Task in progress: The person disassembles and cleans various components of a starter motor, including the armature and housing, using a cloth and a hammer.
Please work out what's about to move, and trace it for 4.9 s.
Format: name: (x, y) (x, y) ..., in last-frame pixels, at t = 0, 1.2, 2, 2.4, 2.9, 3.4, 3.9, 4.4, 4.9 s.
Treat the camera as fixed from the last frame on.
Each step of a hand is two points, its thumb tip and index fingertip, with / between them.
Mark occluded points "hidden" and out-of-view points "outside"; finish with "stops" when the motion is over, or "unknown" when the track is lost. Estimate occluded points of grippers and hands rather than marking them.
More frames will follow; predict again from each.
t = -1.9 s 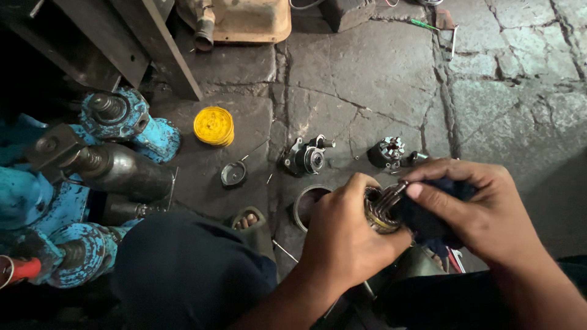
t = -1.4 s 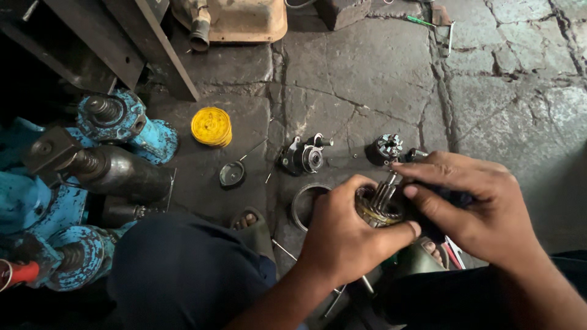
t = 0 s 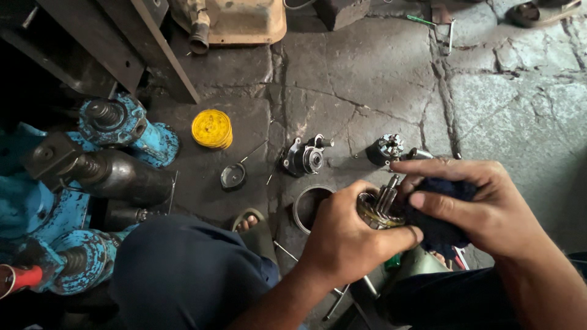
starter motor armature with copper commutator: (380, 209) (342, 199) (344, 187) (333, 180) (323, 176) (318, 180) stops
dark blue cloth: (440, 213) (418, 226) (438, 200) (431, 217) (391, 218) (375, 226) (381, 267) (378, 254) (384, 231)
left hand: (415, 235)/(394, 215) (353, 210)/(330, 174) (314, 152)/(348, 162) (298, 147)/(331, 153) (258, 150)/(327, 144) (255, 151)/(322, 149) stops
right hand: (418, 201)/(402, 171) (390, 214)/(375, 179) (434, 184)/(420, 157) (438, 204)/(413, 202) (361, 217)/(369, 192) (355, 232)/(366, 206) (372, 228)/(356, 238) (360, 244)/(365, 221) (362, 236)/(363, 215)

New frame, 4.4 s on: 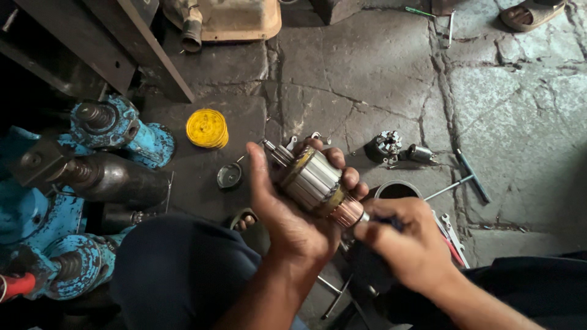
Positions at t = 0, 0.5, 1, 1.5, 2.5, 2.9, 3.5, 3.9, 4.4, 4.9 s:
starter motor armature with copper commutator: (314, 182) (312, 178) (304, 172) (311, 162) (382, 233) (373, 209) (381, 210) (389, 199) (390, 198) (386, 215)
dark blue cloth: (374, 252) (380, 228) (440, 249) (437, 216) (433, 241) (465, 218) (452, 207) (481, 211) (481, 221) (474, 226)
left hand: (245, 149)/(318, 147) (247, 145)/(316, 144) (238, 145)/(300, 134) (253, 139)/(309, 129) (403, 212)/(407, 211) (355, 171)/(398, 185) (381, 190)/(390, 189) (424, 210)/(408, 189) (415, 206)/(399, 181) (416, 226)/(403, 198)
right hand: (356, 241)/(361, 218) (358, 234)/(359, 212) (425, 196)/(417, 207) (403, 197)/(410, 191) (394, 195)/(382, 189) (449, 165)/(429, 168) (448, 208)/(450, 176) (450, 209)/(447, 179) (424, 204)/(438, 186) (418, 232)/(416, 208)

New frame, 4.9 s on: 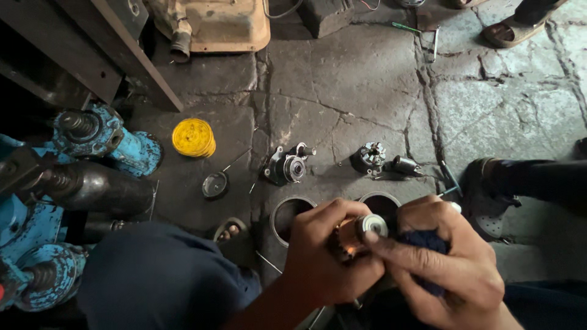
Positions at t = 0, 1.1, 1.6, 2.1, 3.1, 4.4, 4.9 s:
starter motor armature with copper commutator: (353, 237) (370, 259) (363, 257) (323, 218) (281, 197) (422, 197) (394, 169)
dark blue cloth: (424, 252) (436, 272) (431, 263) (415, 198) (314, 176) stops
left hand: (381, 248)/(369, 219) (408, 283)/(377, 226) (399, 277)/(372, 223) (353, 222)/(330, 201) (266, 166)/(273, 168) (294, 193)/(301, 180) (276, 171)/(277, 161)
right hand: (382, 255)/(376, 232) (384, 282)/(398, 248) (390, 286)/(382, 237) (409, 167)/(397, 178) (348, 172)/(340, 172) (413, 208)/(413, 185) (398, 159)/(393, 154)

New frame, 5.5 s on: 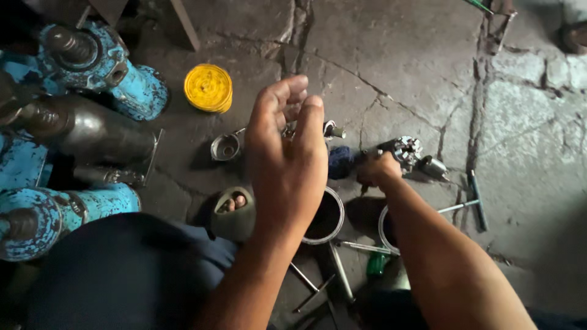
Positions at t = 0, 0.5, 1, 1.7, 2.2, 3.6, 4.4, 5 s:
starter gear housing with bearing: (321, 134) (321, 134) (321, 133) (330, 132) (330, 240) (336, 234) (333, 228) (345, 229)
left hand: (314, 101)/(304, 81) (285, 101)/(275, 83) (255, 90)/(255, 75) (244, 75)/(255, 57) (283, 138)/(282, 121) (332, 234)/(303, 202) (330, 229)/(299, 200) (329, 229)/(297, 195)
right hand: (366, 150)/(379, 160) (355, 163)/(373, 154) (309, 139)/(320, 136) (339, 157)/(351, 139) (338, 247)/(340, 183) (331, 242)/(355, 208) (329, 237)/(350, 200) (332, 245)/(365, 187)

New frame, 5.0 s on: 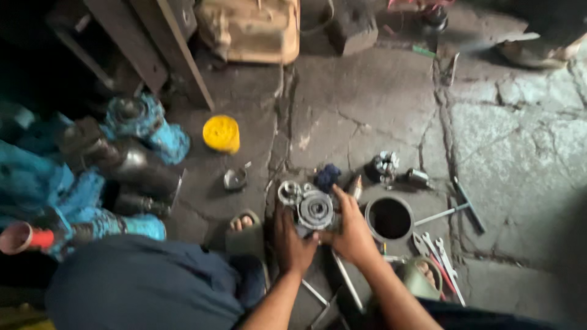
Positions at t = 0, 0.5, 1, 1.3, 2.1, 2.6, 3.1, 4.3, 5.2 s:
left hand: (318, 235)/(287, 206) (306, 221)/(285, 205) (327, 230)/(289, 203) (325, 228)/(285, 203) (324, 230)/(284, 211) (321, 227)/(280, 209) (324, 227)/(283, 209) (316, 233)/(283, 212) (318, 233)/(282, 213)
right hand: (316, 240)/(336, 189) (298, 227)/(326, 193) (317, 238)/(321, 181) (313, 230)/(334, 182) (327, 232)/(342, 182) (311, 232)/(340, 184) (305, 236)/(336, 188) (307, 233)/(326, 186) (305, 225)/(328, 183)

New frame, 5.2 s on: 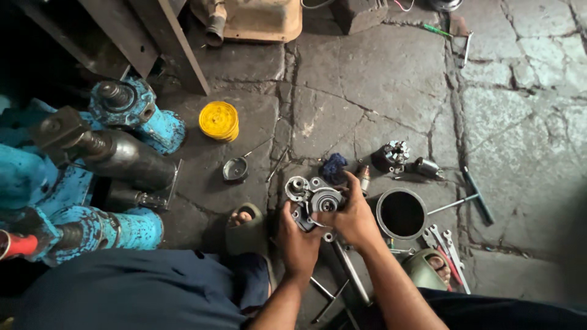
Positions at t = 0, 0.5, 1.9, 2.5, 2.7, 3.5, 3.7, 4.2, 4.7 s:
left hand: (327, 224)/(290, 201) (334, 224)/(293, 200) (327, 224)/(292, 198) (328, 220)/(290, 195) (320, 220)/(295, 195) (293, 185)/(268, 123) (298, 229)/(295, 173) (298, 217)/(308, 191) (301, 211)/(324, 189)
right hand: (315, 216)/(341, 171) (334, 191)/(353, 175) (315, 224)/(344, 201) (313, 221)/(341, 207) (321, 210)/(338, 197) (334, 228)/(330, 181) (331, 228)/(332, 176) (311, 234)/(338, 188) (311, 230)/(335, 194)

